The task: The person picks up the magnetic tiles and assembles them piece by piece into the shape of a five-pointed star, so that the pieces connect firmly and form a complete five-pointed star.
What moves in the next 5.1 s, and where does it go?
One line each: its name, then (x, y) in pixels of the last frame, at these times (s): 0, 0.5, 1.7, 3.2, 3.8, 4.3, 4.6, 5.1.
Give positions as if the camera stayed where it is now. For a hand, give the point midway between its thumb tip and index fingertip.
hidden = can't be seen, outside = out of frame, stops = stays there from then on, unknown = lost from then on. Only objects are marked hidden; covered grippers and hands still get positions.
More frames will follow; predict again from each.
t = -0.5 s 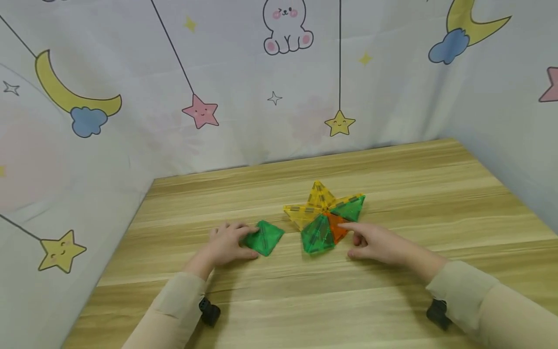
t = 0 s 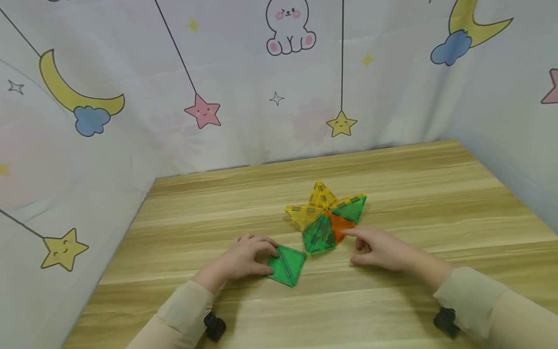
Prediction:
green diamond-shaped magnetic tile pair: (286, 265) (305, 283) (309, 282) (330, 223) (346, 227) (348, 230) stops
left hand: (271, 262) (286, 278) (290, 275) (310, 220) (323, 227) (312, 222) (294, 210) (287, 214)
right hand: (339, 244) (336, 257) (316, 278) (334, 222) (349, 227) (350, 230) (347, 229) (344, 231)

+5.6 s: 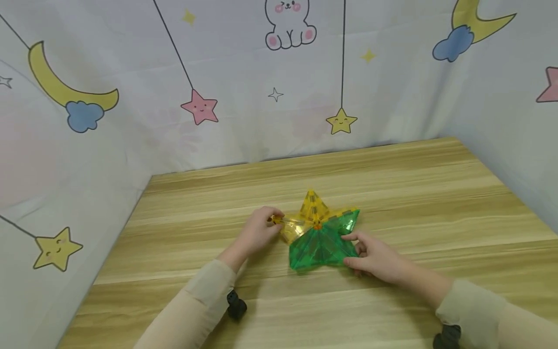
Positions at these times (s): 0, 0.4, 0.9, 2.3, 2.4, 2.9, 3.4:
right hand: (336, 247) (337, 247) (344, 212) (342, 216) stops

